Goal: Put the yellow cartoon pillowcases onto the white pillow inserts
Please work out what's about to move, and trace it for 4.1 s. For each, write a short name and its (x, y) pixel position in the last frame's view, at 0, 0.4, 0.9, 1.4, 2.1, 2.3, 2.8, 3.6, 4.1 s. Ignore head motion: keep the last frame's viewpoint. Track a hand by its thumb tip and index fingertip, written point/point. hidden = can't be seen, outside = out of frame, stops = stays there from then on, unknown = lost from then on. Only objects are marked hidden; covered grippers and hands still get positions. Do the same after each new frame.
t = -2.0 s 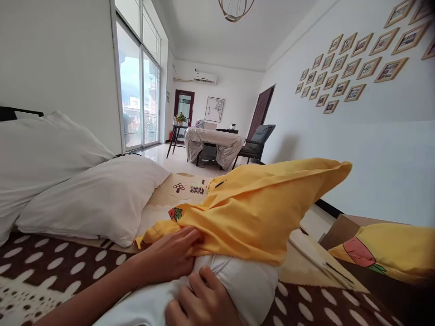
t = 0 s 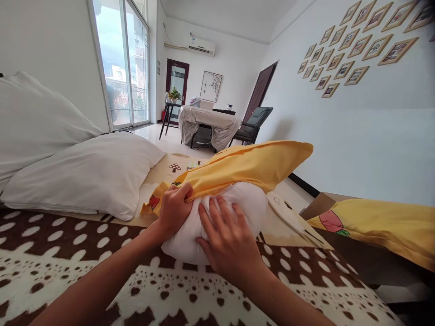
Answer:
yellow cartoon pillowcase: (235, 169) (218, 168) (220, 157) (216, 162) (216, 159) (215, 146) (213, 150) (183, 147) (185, 162)
white pillow insert: (214, 222) (222, 213) (215, 205) (209, 211) (210, 205) (208, 193) (201, 182) (194, 176) (213, 192)
left hand: (188, 198)/(187, 203) (206, 201)/(204, 217) (201, 188)/(203, 186) (192, 199)/(199, 192) (183, 210)/(182, 200) (176, 184)/(177, 179) (153, 175)/(154, 173) (150, 181)/(147, 180) (163, 197)/(168, 200)
right hand: (198, 237)/(201, 206) (213, 194)/(213, 188) (227, 204)/(239, 177) (212, 185)/(221, 174) (226, 179)/(231, 169) (233, 166)/(240, 155) (159, 211)/(148, 194) (161, 183)/(158, 182) (176, 203)/(175, 208)

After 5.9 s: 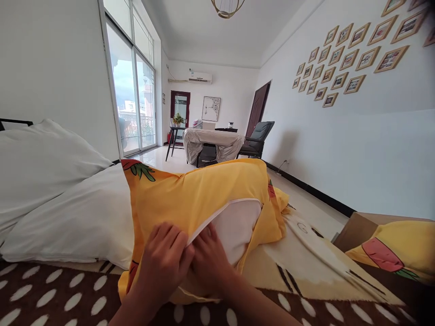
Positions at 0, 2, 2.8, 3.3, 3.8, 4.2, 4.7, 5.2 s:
yellow cartoon pillowcase: (200, 199) (222, 215) (224, 259) (229, 244) (205, 249) (203, 240) (215, 280) (210, 263)
white pillow insert: (231, 231) (224, 280) (197, 231) (206, 216) (213, 205) (207, 208) (217, 199) hidden
left hand: (186, 237)/(186, 253) (207, 255)/(205, 272) (178, 269)/(165, 290) (198, 278)/(182, 305) (179, 227)/(160, 231) (177, 221)/(171, 230) (178, 205)/(161, 223) (147, 192)/(132, 215)
right hand: (180, 252)/(176, 236) (232, 255)/(226, 242) (201, 244)/(199, 251) unknown

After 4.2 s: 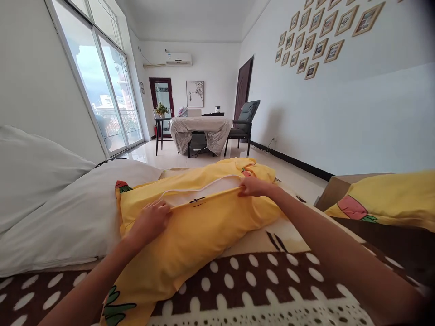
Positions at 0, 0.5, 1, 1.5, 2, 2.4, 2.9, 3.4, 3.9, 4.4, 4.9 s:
yellow cartoon pillowcase: (197, 222) (205, 252) (199, 240) (197, 251) (197, 259) (199, 266) (193, 160) (205, 204) (214, 227) (221, 236) (219, 214)
white pillow insert: (197, 193) (201, 182) hidden hidden hidden hidden (200, 202) (210, 232) (222, 265) (234, 298) (219, 269)
left hand: (169, 210)/(164, 218) (161, 193)/(146, 212) (127, 185)/(114, 210) (146, 212)/(149, 205) (140, 221)/(137, 231) (127, 220)/(122, 232) (104, 206)/(115, 210) (160, 229)/(152, 244) (168, 265)/(153, 279) (163, 270)/(148, 283) (148, 246)/(140, 253)
right hand: (239, 196)/(244, 195) (219, 185)/(223, 189) (238, 178)/(248, 181) (234, 206)/(240, 199) (251, 195)/(243, 197) (245, 190)/(237, 190) (288, 173)/(271, 168) (254, 217)/(258, 223) (265, 257)/(264, 255) (376, 203)/(353, 176) (346, 192)/(327, 180)

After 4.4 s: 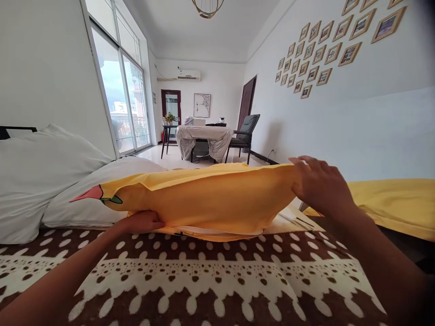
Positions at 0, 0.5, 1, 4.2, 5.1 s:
yellow cartoon pillowcase: (204, 201) (205, 189) (200, 192) (208, 187) (208, 187)
white pillow insert: (207, 235) (201, 222) (203, 228) (193, 220) hidden
left hand: (165, 223)/(154, 232) (157, 202)/(151, 209) (133, 175)/(135, 173) (115, 167)/(113, 162) (118, 178)/(117, 176)
right hand: (297, 182)/(289, 166) (293, 180)/(282, 173) (280, 177)/(279, 175) (290, 156)/(294, 154) (122, 150)/(128, 158)

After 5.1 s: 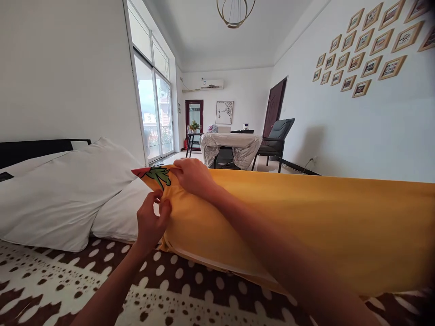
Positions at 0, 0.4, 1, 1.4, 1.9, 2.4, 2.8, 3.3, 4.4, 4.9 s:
yellow cartoon pillowcase: (285, 226) (291, 224) (294, 224) (292, 226) (293, 229) (291, 230) (285, 234) (297, 197) (277, 226) (284, 216)
left hand: (167, 200)/(165, 198) (168, 185)/(168, 184) (163, 179)/(154, 174) (170, 188)/(164, 189) (163, 194)/(162, 190) (159, 196)/(159, 196) (168, 186)/(172, 186) (187, 207)/(188, 204) (182, 219)/(187, 213) (201, 233)/(206, 228)
right hand: (173, 169)/(179, 179) (175, 161)/(191, 169) (175, 167)/(187, 177) (169, 181)/(168, 189) (170, 171)/(175, 182) (170, 188)/(171, 186) (183, 168)/(180, 170) (267, 97)/(272, 97) (192, 144)/(203, 142) (168, 172)/(168, 168)

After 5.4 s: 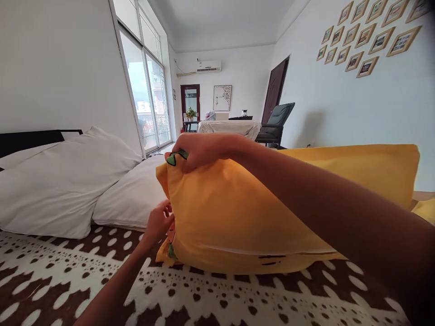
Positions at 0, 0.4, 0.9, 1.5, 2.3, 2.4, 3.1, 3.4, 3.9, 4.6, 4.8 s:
yellow cartoon pillowcase: (272, 208) (283, 216) (295, 228) (313, 208) (293, 202) (294, 202) (296, 203) (289, 204) (264, 213) (310, 231) (306, 166)
left hand: (176, 210)/(175, 210) (174, 176)/(171, 172) (185, 165)/(184, 163) (158, 151)/(164, 156) (167, 175)/(164, 168) (168, 177)/(165, 168) (174, 180)/(171, 172) (166, 174)/(162, 175) (163, 156)/(160, 149) (200, 152)/(202, 155) (159, 131)/(156, 132)
right hand: (184, 171)/(186, 166) (171, 155)/(176, 157) (175, 121)/(168, 130) (186, 161)/(191, 155) (179, 170)/(184, 171) (176, 169)/(183, 171) (181, 178)/(180, 180) (182, 176)/(181, 175) (368, 155)/(347, 158) (431, 114)/(427, 109) outside

